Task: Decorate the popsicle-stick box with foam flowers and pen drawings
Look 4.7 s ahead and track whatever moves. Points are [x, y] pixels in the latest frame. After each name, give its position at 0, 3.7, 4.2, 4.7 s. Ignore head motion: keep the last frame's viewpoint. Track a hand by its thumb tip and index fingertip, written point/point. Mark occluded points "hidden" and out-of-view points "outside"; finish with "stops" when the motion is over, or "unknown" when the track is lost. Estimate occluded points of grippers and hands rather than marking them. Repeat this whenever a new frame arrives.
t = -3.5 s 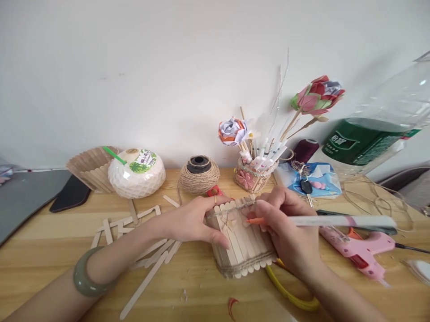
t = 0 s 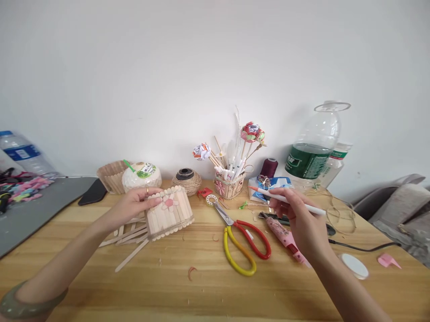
popsicle-stick box with foam flowers: [168, 212] [202, 201] [194, 189] [196, 195]
left hand: [166, 198]/[170, 197] [197, 207]/[199, 214] [190, 199]/[197, 200] [180, 177]/[190, 180]

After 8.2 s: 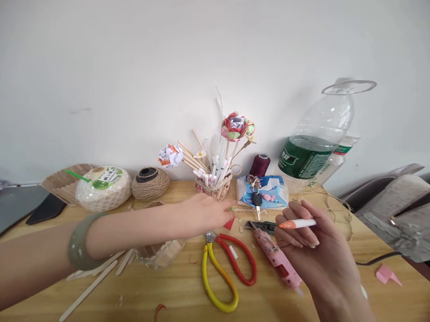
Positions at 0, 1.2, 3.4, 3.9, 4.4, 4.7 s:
white marker pen with orange tip: [298, 224] [300, 233] hidden [250, 248] hidden hidden
small red paper tag: [229, 222] [214, 215] stops
left hand: [214, 216]/[223, 221] [247, 274]/[243, 262] unknown
right hand: [300, 201]/[314, 223] [299, 211]/[305, 231] unknown

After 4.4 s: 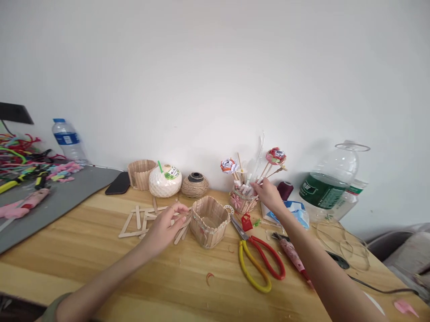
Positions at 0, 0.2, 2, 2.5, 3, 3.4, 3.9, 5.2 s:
popsicle-stick box with foam flowers: [210, 222] [210, 222] [219, 215] [220, 213] [219, 222] [220, 214] [217, 210] [215, 214]
left hand: [184, 216]/[188, 213] [185, 219]/[192, 203] [211, 231]/[206, 202] unknown

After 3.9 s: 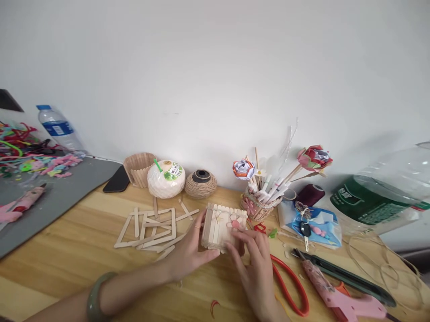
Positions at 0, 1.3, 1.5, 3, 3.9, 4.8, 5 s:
popsicle-stick box with foam flowers: [224, 228] [224, 235] [224, 234] [222, 226] [225, 227] [223, 215] [223, 215]
left hand: [218, 250]/[206, 209] [221, 261]/[201, 214] [220, 259]/[203, 215] [216, 246]/[202, 216] [215, 236]/[206, 217] [167, 172]/[159, 163] [173, 168]/[170, 162]
right hand: [232, 242]/[233, 235] [228, 251]/[230, 261] [234, 252]/[235, 263] [236, 245]/[231, 244] [244, 231]/[242, 233] [200, 218]/[193, 223] [188, 221]/[186, 229]

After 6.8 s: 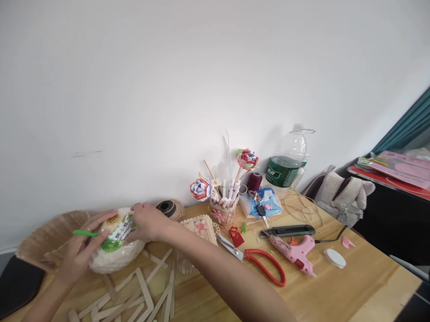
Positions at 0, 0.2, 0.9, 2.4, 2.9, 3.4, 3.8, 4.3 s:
right hand: [121, 246]/[132, 211] [124, 246]/[133, 214] [121, 229]/[109, 231] [115, 230]/[106, 237] [114, 226]/[107, 241] [122, 225]/[113, 238] [118, 229]/[103, 239] [130, 236]/[122, 237]

